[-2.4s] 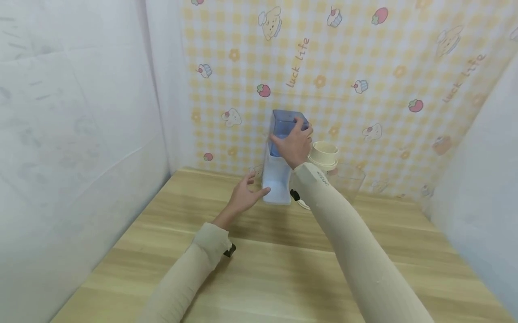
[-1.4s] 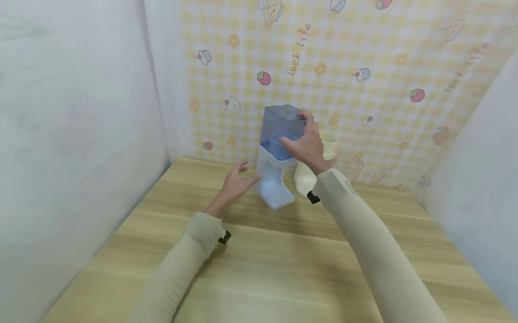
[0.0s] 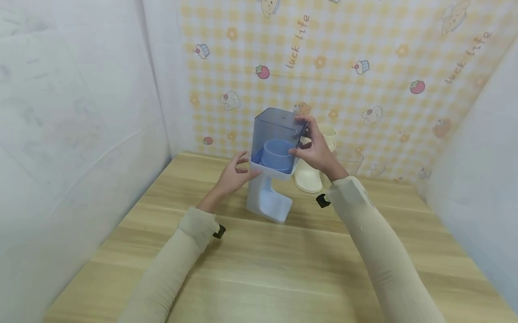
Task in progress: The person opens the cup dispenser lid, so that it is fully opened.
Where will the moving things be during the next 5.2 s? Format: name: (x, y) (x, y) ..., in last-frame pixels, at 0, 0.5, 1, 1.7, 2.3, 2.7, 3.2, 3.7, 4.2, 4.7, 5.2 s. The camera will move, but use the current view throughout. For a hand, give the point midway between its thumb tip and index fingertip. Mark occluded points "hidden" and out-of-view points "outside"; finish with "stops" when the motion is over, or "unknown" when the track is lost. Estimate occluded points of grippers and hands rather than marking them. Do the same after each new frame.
left hand: (250, 160) (245, 163) (251, 164) (256, 167) (260, 165) stops
right hand: (291, 133) (292, 136) (294, 138) (291, 138) (289, 139) (288, 139) (286, 144) (286, 140) (289, 135) (289, 136) (293, 129)

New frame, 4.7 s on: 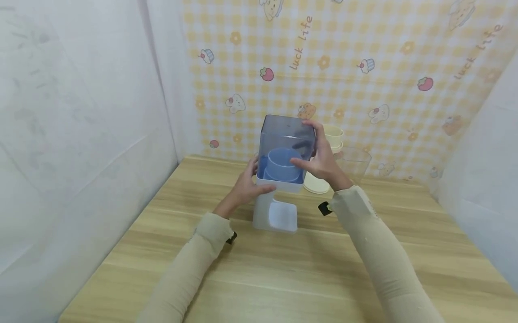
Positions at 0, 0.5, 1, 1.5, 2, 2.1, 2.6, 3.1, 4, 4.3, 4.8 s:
translucent blue-gray dispenser lid: (287, 148) (288, 146) (301, 130) (318, 125) (333, 129) (336, 132) (341, 141) (342, 160) (346, 183) (349, 191) (353, 195)
right hand: (293, 138) (297, 132) (317, 116) (337, 111) (352, 117) (354, 118) (359, 132) (358, 151) (359, 178) (361, 185) (365, 191)

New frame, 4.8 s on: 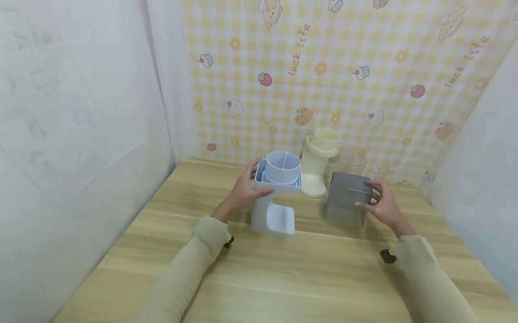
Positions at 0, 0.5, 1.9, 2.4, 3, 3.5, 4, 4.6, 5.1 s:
light blue cup dispenser body: (275, 193) (276, 193) (287, 194) (293, 197) (302, 194) (306, 191) (312, 189) (318, 189) (324, 189)
left hand: (265, 171) (265, 171) (274, 173) (281, 176) (286, 169) (288, 167) (298, 167) (309, 170) (316, 172)
right hand: (361, 194) (368, 195) (378, 190) stops

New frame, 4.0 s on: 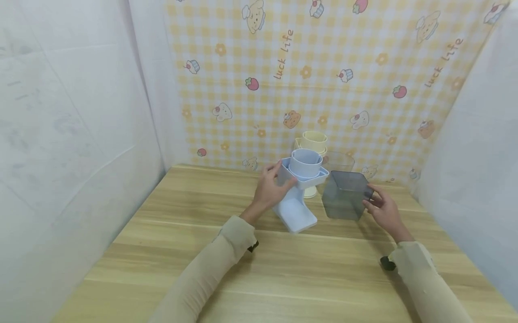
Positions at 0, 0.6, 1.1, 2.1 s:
light blue cup dispenser body: (300, 190) (307, 190) (313, 190) (316, 187)
left hand: (286, 168) (297, 171) (304, 173) (307, 169)

